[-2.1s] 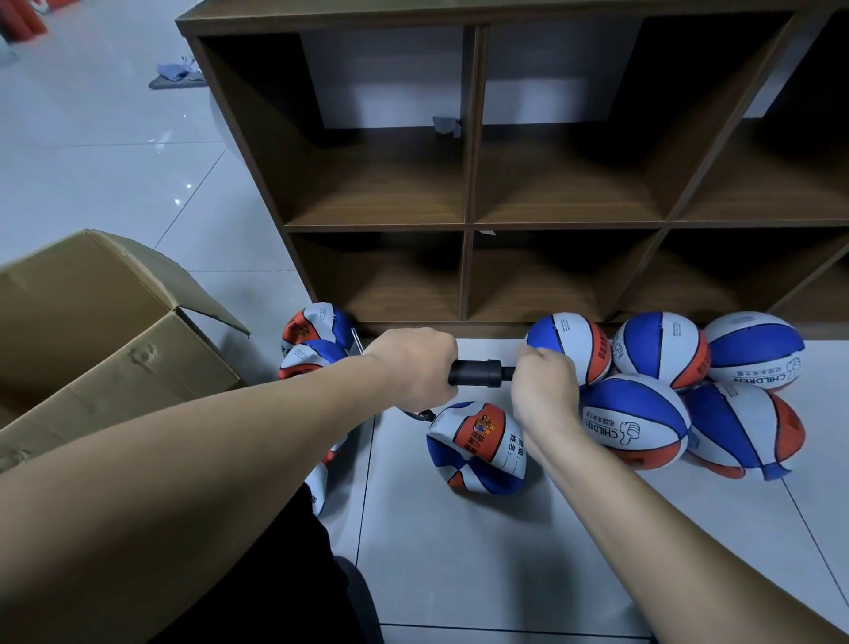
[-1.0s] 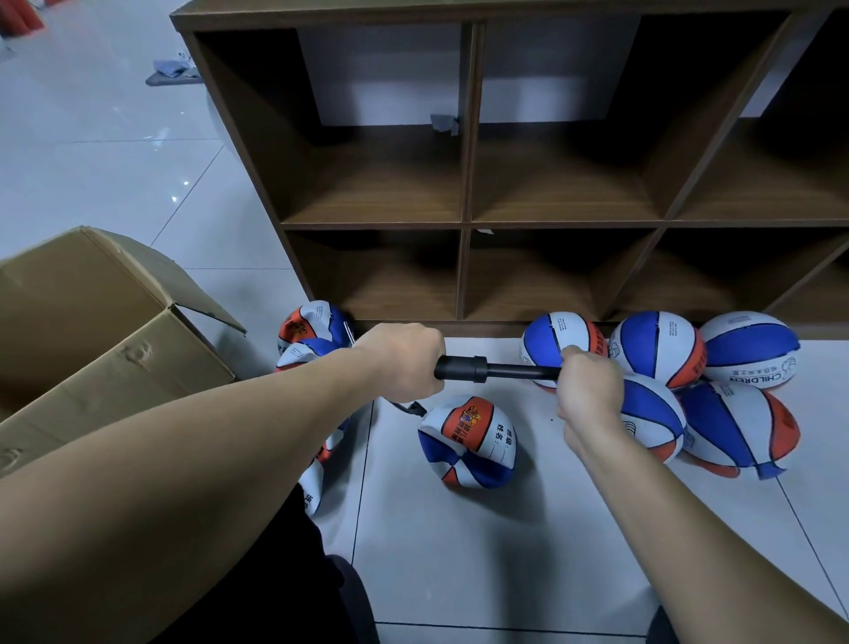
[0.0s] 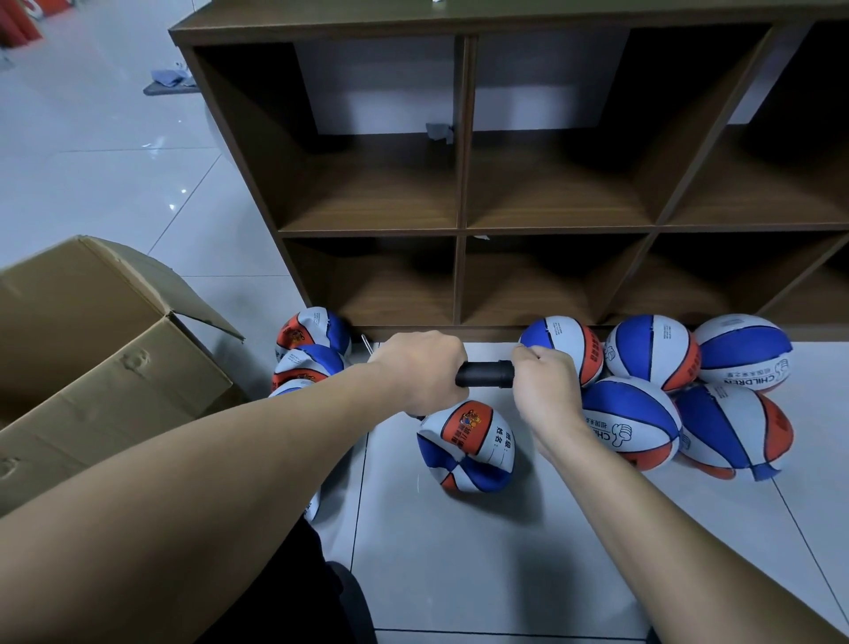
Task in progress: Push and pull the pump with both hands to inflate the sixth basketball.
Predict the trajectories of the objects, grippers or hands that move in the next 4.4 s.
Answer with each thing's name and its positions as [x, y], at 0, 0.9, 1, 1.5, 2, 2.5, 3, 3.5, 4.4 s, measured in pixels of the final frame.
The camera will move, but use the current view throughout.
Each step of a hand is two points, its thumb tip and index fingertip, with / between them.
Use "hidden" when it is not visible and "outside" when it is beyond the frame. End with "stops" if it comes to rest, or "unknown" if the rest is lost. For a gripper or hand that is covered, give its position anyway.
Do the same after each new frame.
black hand air pump: [483, 374] [462, 379] [463, 380] [478, 376] [462, 377] [469, 382] [473, 386] [456, 376] [468, 387]
left hand: [453, 382]/[444, 387] [430, 384]/[421, 388] [434, 385]/[423, 390] [447, 386]/[440, 389] [432, 383]/[425, 385] [440, 384]/[431, 388] [440, 394]/[434, 397] [427, 381]/[422, 382] [438, 392]/[428, 396]
right hand: [522, 352]/[532, 372] [519, 357]/[520, 385] [512, 356]/[511, 384] [520, 354]/[527, 380] [560, 370]/[574, 385] [516, 365]/[517, 388] [517, 373]/[526, 389] [555, 379]/[569, 391] [506, 374]/[511, 389]

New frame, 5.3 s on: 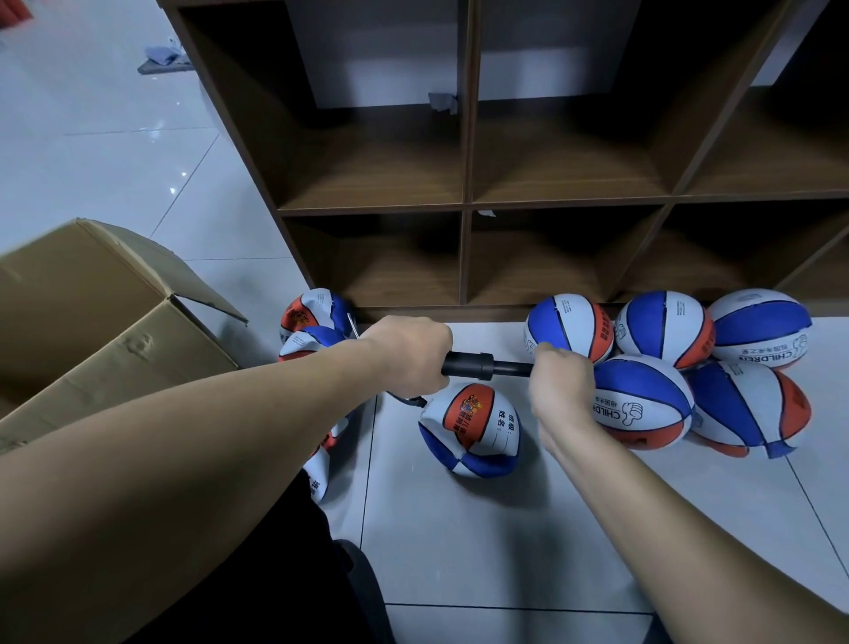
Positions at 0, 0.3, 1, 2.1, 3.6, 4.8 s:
black hand air pump: [468, 365] [476, 373] [465, 363] [481, 367] [486, 365] [476, 363]
left hand: [439, 367]/[430, 368] [440, 373]/[433, 376] [431, 372]/[426, 376] [451, 370]/[440, 374] [460, 374]/[449, 376] [445, 372]/[436, 377]
right hand: [542, 359]/[546, 374] [524, 365]/[522, 376] [540, 358]/[561, 367] [519, 352]/[525, 367] [524, 345]/[530, 366] [535, 345]/[542, 361]

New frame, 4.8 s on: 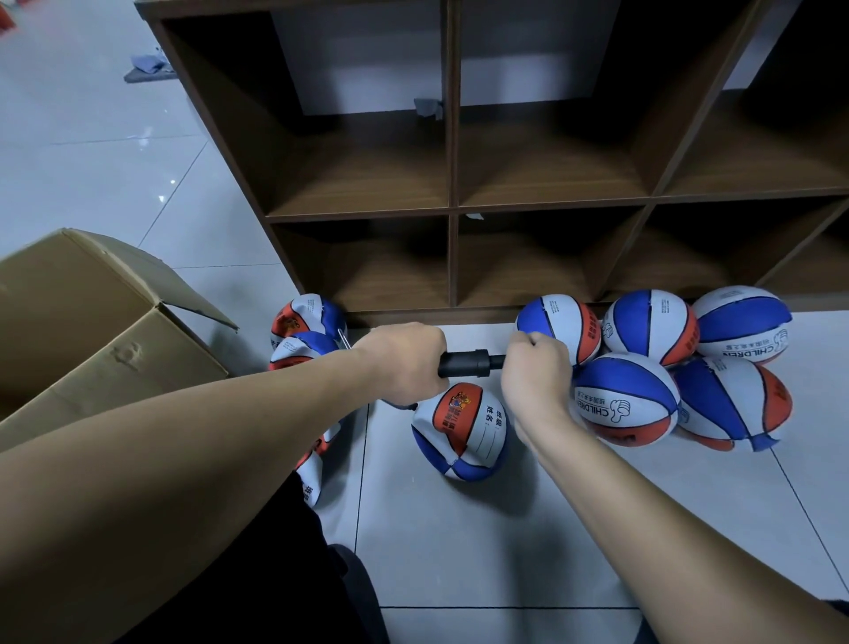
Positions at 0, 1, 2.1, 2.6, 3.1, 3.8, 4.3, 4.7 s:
black hand air pump: [464, 364] [455, 360] [468, 361] [454, 364] [472, 368] [444, 368] [455, 372] [468, 376]
left hand: [435, 374]/[426, 379] [424, 369]/[415, 369] [439, 370]/[432, 373] [424, 368]/[418, 371] [446, 378]/[434, 380] [413, 375]/[408, 375] [428, 375]/[419, 379] [442, 383]/[426, 383]
right hand: [522, 345]/[529, 360] [561, 357]/[579, 364] [518, 349]/[526, 365] [544, 357]/[554, 370] [514, 351]/[517, 369] [542, 366]/[565, 375] [524, 367]/[528, 381] [506, 363]/[508, 378]

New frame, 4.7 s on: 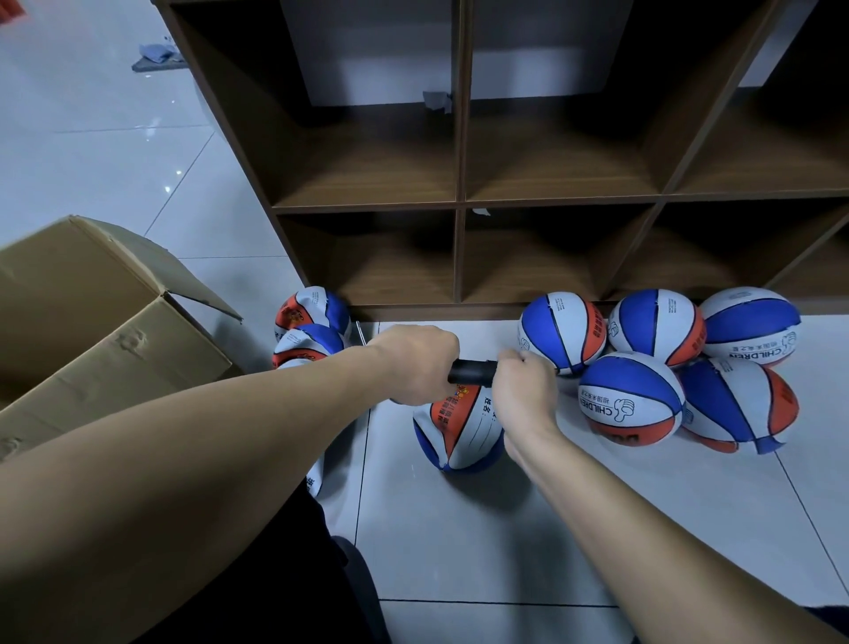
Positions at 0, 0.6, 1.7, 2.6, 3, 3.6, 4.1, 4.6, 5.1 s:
black hand air pump: [472, 372] [456, 360] [475, 367] [468, 360] [477, 367] [455, 356] [461, 357] [473, 362] [471, 363]
left hand: [446, 378]/[430, 378] [427, 366]/[419, 367] [448, 373]/[438, 372] [441, 365]/[433, 368] [451, 371]/[436, 372] [426, 362]/[415, 363] [435, 361]/[425, 363] [450, 369]/[435, 371] [449, 377]/[435, 378]
right hand: [511, 359]/[512, 375] [551, 363]/[567, 370] [512, 358]/[520, 368] [537, 350]/[545, 365] [517, 351]/[516, 370] [544, 354]/[568, 363] [539, 348]/[548, 360] [510, 349]/[515, 364] [520, 350]/[538, 361]

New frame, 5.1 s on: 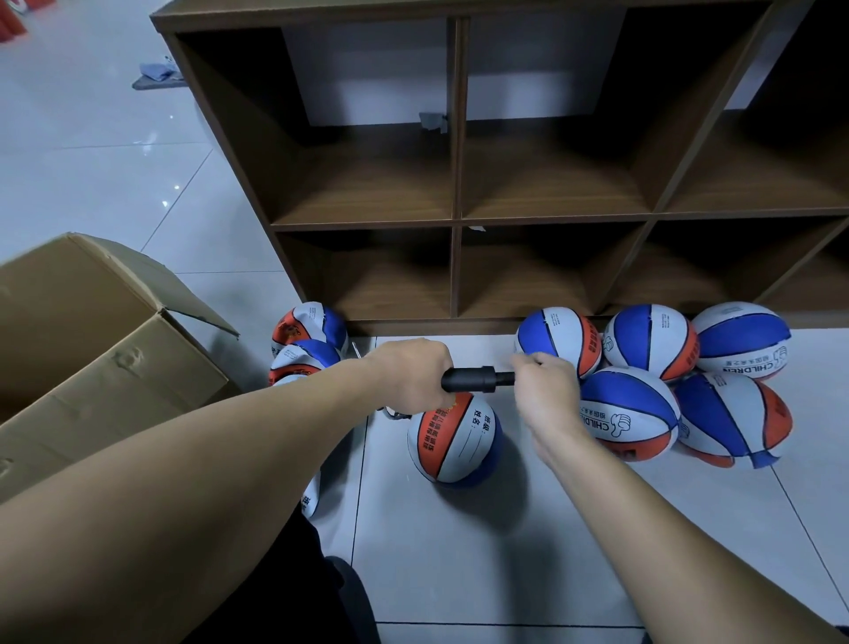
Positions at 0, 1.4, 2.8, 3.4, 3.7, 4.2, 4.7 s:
black hand air pump: [468, 380] [464, 381] [464, 379] [446, 377] [451, 386] [459, 389] [440, 373]
left hand: [447, 394]/[433, 396] [431, 389]/[425, 394] [433, 382]/[428, 385] [408, 387]/[402, 388] [425, 391]/[413, 396] [435, 396]/[424, 401] [408, 380]/[400, 384]
right hand: [517, 367]/[535, 378] [495, 365]/[502, 376] [498, 362]/[499, 383] [555, 363]/[572, 375] [527, 372]/[523, 394] [502, 361]/[498, 390] [550, 372]/[568, 377]

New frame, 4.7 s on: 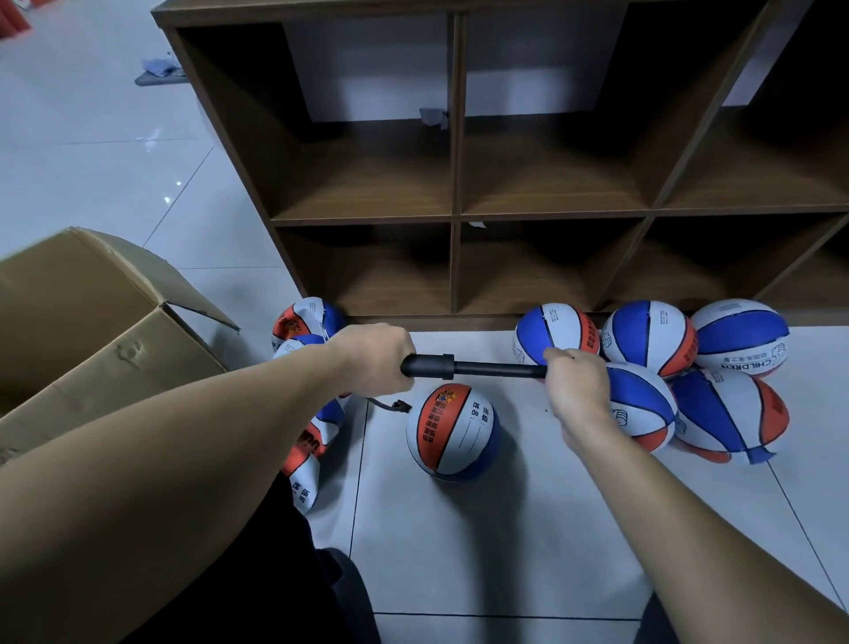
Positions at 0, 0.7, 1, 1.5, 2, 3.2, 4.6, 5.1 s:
black hand air pump: [436, 367] [460, 377] [464, 380] [446, 373] [455, 367] [442, 370] [450, 373] [453, 376]
left hand: [405, 374]/[396, 377] [434, 380]/[421, 382] [440, 385]/[426, 387] [418, 379]/[405, 381] [427, 371]/[417, 374] [409, 374]/[403, 375] [427, 380]/[412, 381] [443, 389]/[421, 386]
right hand: [546, 366]/[564, 371] [514, 367]/[515, 381] [501, 363]/[501, 382] [531, 372]/[550, 381] [534, 364]/[545, 371] [549, 377]/[567, 382] [527, 370]/[544, 378] [537, 363]/[549, 373]

